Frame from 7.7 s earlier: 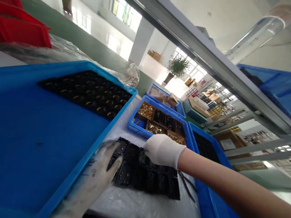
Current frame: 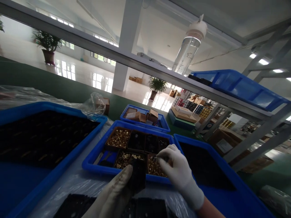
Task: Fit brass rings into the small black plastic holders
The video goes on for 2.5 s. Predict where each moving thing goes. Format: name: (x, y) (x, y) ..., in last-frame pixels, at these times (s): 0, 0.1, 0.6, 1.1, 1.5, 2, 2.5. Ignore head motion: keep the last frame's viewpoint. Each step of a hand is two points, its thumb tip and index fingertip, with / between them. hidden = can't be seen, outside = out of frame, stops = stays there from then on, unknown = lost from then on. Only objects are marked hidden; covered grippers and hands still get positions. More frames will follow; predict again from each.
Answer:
small black plastic holder: hidden (138, 175) (139, 179) (140, 181) (139, 176) (138, 176) (136, 175)
small brass ring: (156, 159) (149, 173) (144, 175) hidden hidden hidden hidden
right hand: (161, 157)/(158, 160) (156, 170)/(153, 175) (151, 175)/(147, 179) (149, 177)/(146, 182) (154, 160)/(151, 161) (150, 145)/(154, 145) (150, 141)/(153, 142)

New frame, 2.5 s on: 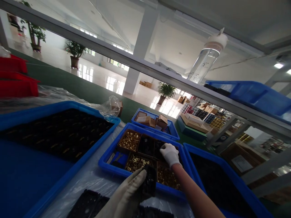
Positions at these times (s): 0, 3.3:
small black plastic holder: (150, 180) (152, 186)
left hand: (143, 173)/(149, 169) (152, 178)/(158, 171)
right hand: (159, 147)/(162, 149) (155, 180)/(153, 181)

